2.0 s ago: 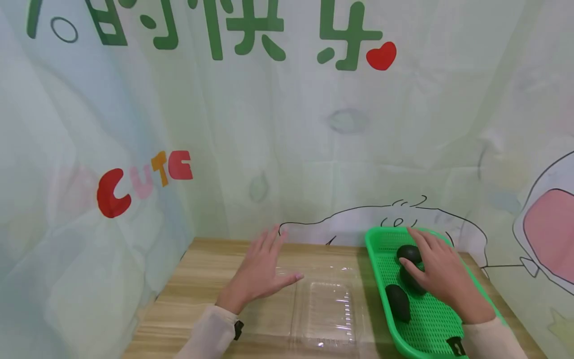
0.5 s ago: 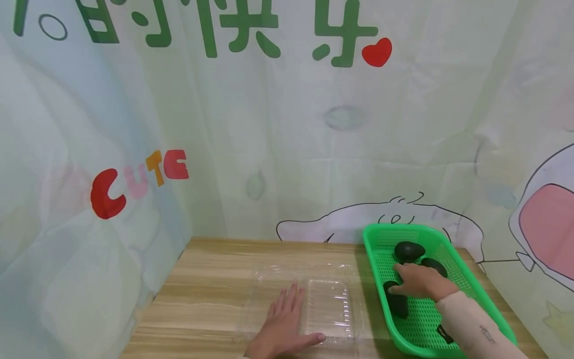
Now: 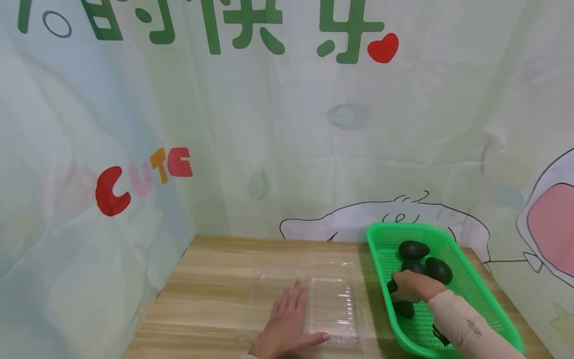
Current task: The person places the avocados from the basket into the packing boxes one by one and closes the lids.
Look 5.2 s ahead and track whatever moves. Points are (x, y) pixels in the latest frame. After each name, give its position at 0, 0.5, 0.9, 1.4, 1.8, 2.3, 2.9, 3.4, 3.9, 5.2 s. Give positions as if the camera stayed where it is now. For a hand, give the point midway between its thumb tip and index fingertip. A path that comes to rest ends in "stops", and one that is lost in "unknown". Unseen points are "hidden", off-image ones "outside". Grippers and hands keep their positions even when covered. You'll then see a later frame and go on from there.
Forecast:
dark avocado: (402, 299) (403, 299) (405, 285) (414, 270) (422, 267) (415, 272) (395, 278) (374, 281) (353, 286) (320, 307)

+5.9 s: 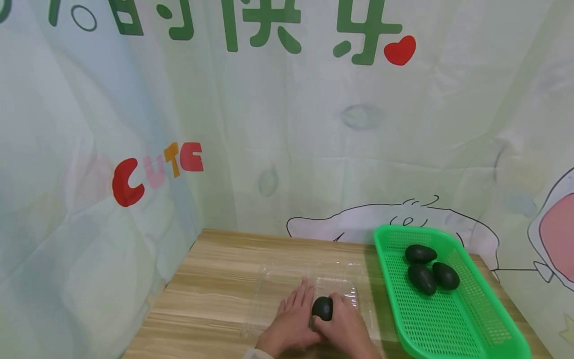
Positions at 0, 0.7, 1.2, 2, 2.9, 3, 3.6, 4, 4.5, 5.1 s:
right hand: (310, 307) (316, 304) (329, 295) (385, 273) (400, 268) (401, 267) (402, 263) (394, 268) stops

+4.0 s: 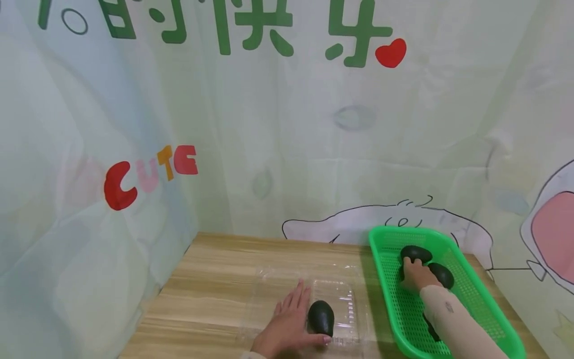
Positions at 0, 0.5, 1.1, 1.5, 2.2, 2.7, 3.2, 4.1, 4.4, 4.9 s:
dark avocado: (409, 276) (409, 276) (408, 276) (412, 274) (414, 268) (419, 266) (429, 269) (431, 282) (428, 287) (417, 291)
right hand: (390, 269) (390, 269) (390, 269) (393, 270) (397, 264) (402, 262) (413, 261) (415, 271) (411, 275) (401, 279)

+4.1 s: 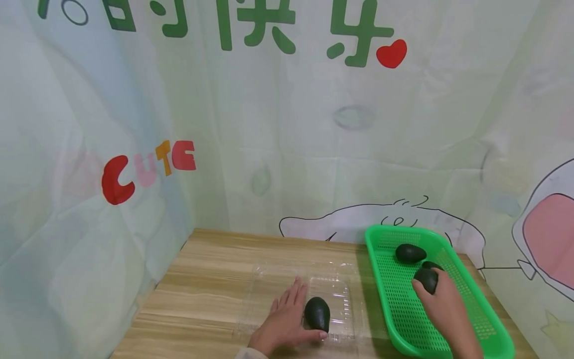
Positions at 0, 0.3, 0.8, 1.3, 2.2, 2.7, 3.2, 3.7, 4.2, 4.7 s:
dark avocado: (426, 280) (422, 285) (412, 289) (399, 290) (358, 294) (346, 302) (340, 311) (339, 315) (344, 320) (344, 320)
right hand: (411, 269) (407, 273) (397, 277) (383, 278) (343, 286) (332, 295) (328, 300) (329, 303) (345, 290) (375, 270)

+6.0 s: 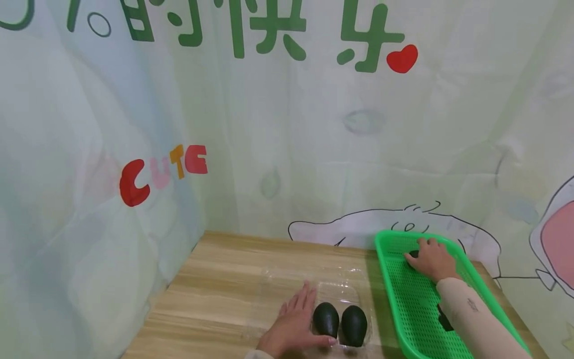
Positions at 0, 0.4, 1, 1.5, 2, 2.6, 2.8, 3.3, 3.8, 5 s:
dark avocado: (417, 256) (417, 258) (418, 264) (413, 267) (414, 269) (418, 266) (418, 265) (418, 254) (418, 256) (378, 265)
right hand: (399, 247) (396, 252) (401, 262) (391, 268) (397, 264) (397, 263) (398, 261) (398, 251) (397, 250) (361, 258)

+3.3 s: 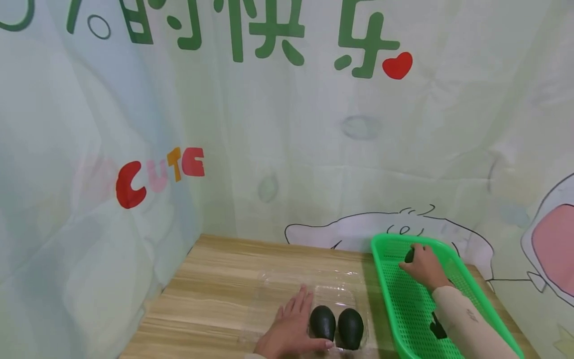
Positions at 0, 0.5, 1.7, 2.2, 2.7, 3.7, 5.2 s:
dark avocado: (413, 256) (413, 258) (375, 267) (347, 269) (330, 273) (322, 285) (324, 293)
right hand: (394, 253) (393, 253) (358, 260) (331, 261) (317, 268) (310, 276) (388, 251)

